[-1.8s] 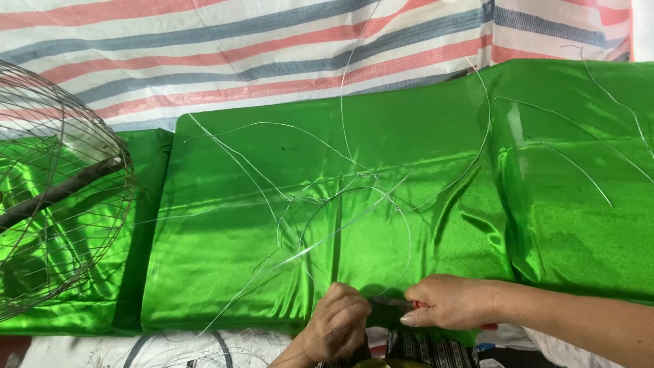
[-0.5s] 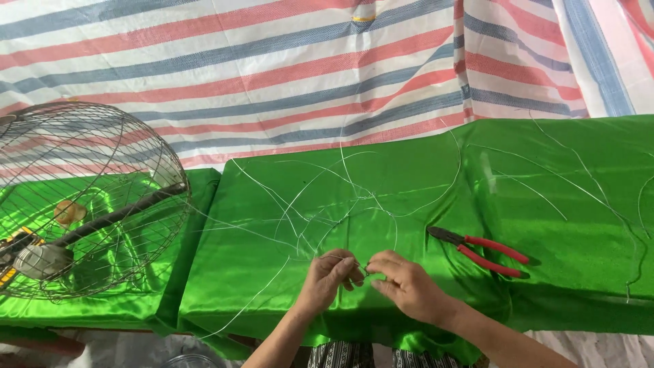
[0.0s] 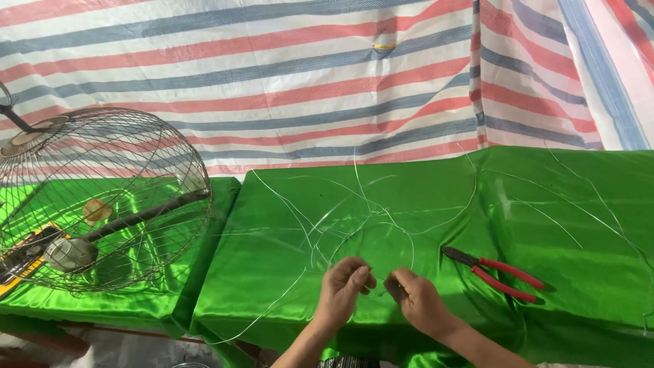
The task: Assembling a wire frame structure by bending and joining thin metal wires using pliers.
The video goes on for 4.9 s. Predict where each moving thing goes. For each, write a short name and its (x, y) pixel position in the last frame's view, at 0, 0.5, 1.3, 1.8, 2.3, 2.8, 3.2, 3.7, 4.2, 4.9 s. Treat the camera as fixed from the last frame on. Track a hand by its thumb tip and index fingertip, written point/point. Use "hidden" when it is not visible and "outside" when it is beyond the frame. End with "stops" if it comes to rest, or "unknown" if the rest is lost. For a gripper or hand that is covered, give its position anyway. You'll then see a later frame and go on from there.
left hand: (365, 270)/(370, 274) (383, 272)/(388, 246) (384, 301)/(375, 273) (331, 239)/(342, 237) (368, 282)/(368, 273) (367, 275)/(381, 283) (371, 259)/(385, 259) (343, 225)/(362, 210) (391, 280)/(405, 277) (388, 284)/(395, 280)
right hand: (388, 288)/(390, 293) (391, 291)/(397, 294) (395, 289)/(393, 289) (396, 290)/(397, 294) (392, 295)/(390, 294) (396, 292)/(397, 299) (393, 290)/(397, 299) (395, 292)/(402, 302) (394, 290)/(389, 292) (389, 292)/(382, 288)

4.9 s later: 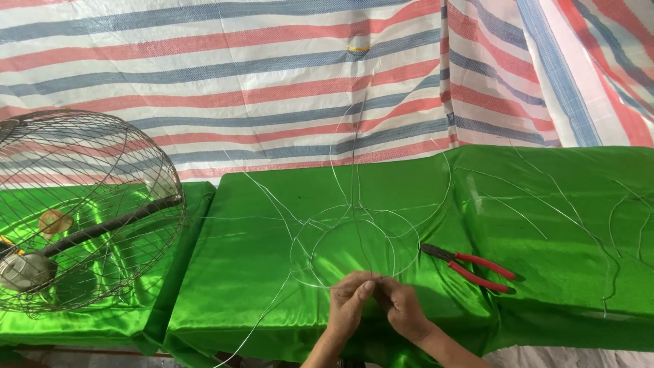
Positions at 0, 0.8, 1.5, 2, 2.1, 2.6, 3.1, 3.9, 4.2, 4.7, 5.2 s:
thin wire ring frame: (353, 247) (342, 245) (335, 243) (336, 245) (334, 245) (332, 245) (335, 248) (335, 246) (338, 248) (334, 250) (341, 247)
left hand: (371, 284)/(378, 280) (375, 280)/(381, 280) (370, 281)/(376, 282) (368, 281)/(375, 281) (367, 281)/(373, 283) (364, 282)/(371, 283) (358, 285)/(367, 290) (343, 278)/(351, 286) (347, 280)/(355, 287) (357, 286)/(365, 296) (365, 284)/(371, 295)
right hand: (372, 292)/(365, 288) (375, 299)/(369, 292) (405, 211)/(393, 200) (375, 183)/(365, 174) (374, 180)/(369, 168) (389, 165)/(421, 125) (407, 176)/(400, 192) (339, 205)/(371, 183) (322, 202)/(328, 184) (346, 212)/(341, 217) (380, 222)/(358, 230)

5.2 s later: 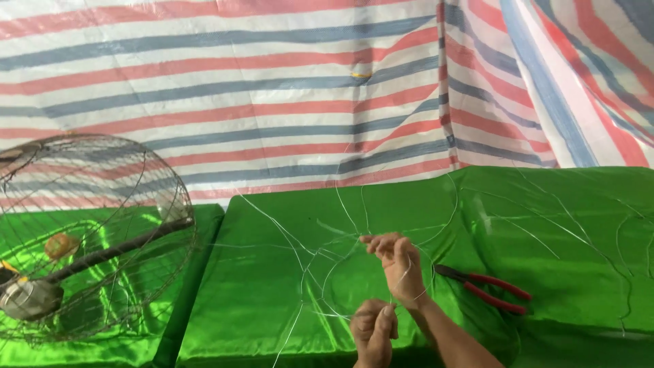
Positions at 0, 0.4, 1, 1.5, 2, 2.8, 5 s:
left hand: (387, 307)/(394, 319) (382, 305)/(388, 313) (383, 306)/(390, 312) (368, 297)/(375, 301) stops
right hand: (402, 244)/(379, 252) (375, 256)/(375, 261) (344, 248)/(331, 249) (379, 234)/(363, 259) (382, 234)/(382, 258) (391, 302)/(395, 317) outside

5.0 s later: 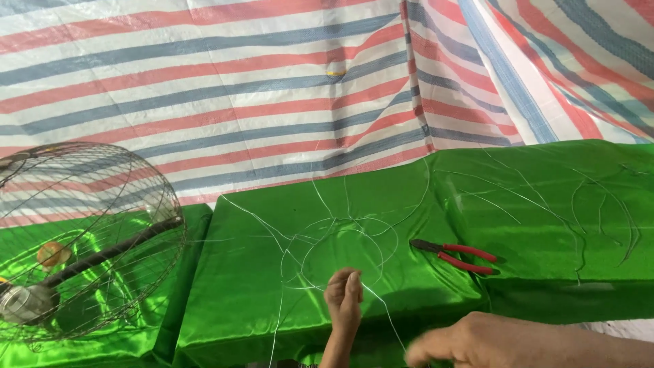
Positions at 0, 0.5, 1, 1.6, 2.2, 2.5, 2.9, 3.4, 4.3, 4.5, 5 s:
left hand: (353, 276)/(360, 277) (359, 274)/(366, 275) (359, 281)/(369, 284) (369, 284)/(374, 288) (370, 286)/(370, 297) (369, 289)/(370, 299) (365, 286)/(370, 284) (367, 285)/(362, 300) (363, 282)/(365, 280) (363, 280)/(363, 267) (357, 284)/(357, 287)
right hand: outside (390, 328)/(389, 349) (304, 130)/(301, 154) (263, 152)/(270, 176) (328, 218)/(321, 242) (360, 281)/(342, 279) (364, 288)/(335, 281) (347, 276)/(340, 274) (341, 263)/(334, 261) (341, 264)/(333, 261) (342, 306)/(336, 287)

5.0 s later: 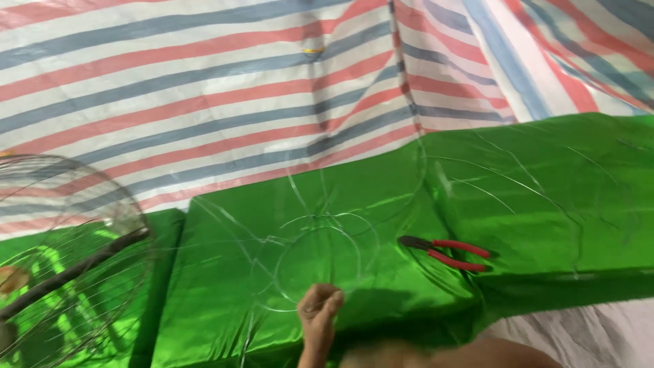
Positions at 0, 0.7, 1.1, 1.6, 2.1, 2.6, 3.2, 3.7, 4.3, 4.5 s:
thin wire ring frame: (317, 260) (307, 270) (305, 270) (309, 274) (306, 275) (299, 285) (294, 289) (296, 285) (288, 293) (287, 292)
left hand: (338, 297)/(338, 300) (326, 308)/(328, 300) (329, 313)/(332, 315) (302, 319)/(310, 306) (284, 320)/(285, 301) (352, 331)/(344, 308) (346, 303)/(358, 283) (355, 309)/(365, 292) (344, 313)/(356, 293) (343, 319)/(356, 293)
right hand: (318, 335)/(310, 313) (375, 291)/(371, 291) (359, 273)/(355, 254) (364, 268)/(359, 252) (364, 278)/(360, 259) (353, 288)/(350, 274) (379, 246)/(377, 245) (372, 192)/(374, 195) (390, 219)/(378, 211) (376, 227)/(363, 219)

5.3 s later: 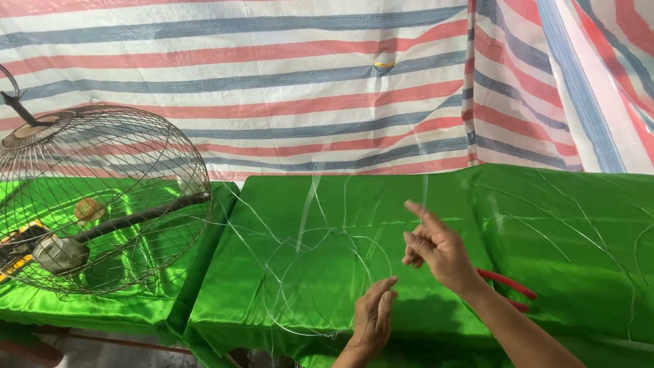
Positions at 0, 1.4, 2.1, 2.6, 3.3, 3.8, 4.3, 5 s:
left hand: (387, 295)/(397, 279) (387, 303)/(399, 296) (384, 304)/(398, 296) (386, 306)/(398, 298) (385, 308)/(401, 302) (380, 305)/(396, 290) (372, 297)/(378, 307) (355, 300)/(383, 308)
right hand: (409, 239)/(406, 207) (445, 296)/(426, 268) (399, 254)/(384, 247) (387, 247)/(385, 257) (348, 237)/(355, 246) (312, 198)/(314, 207) (333, 179)/(332, 187) (372, 277)/(358, 265)

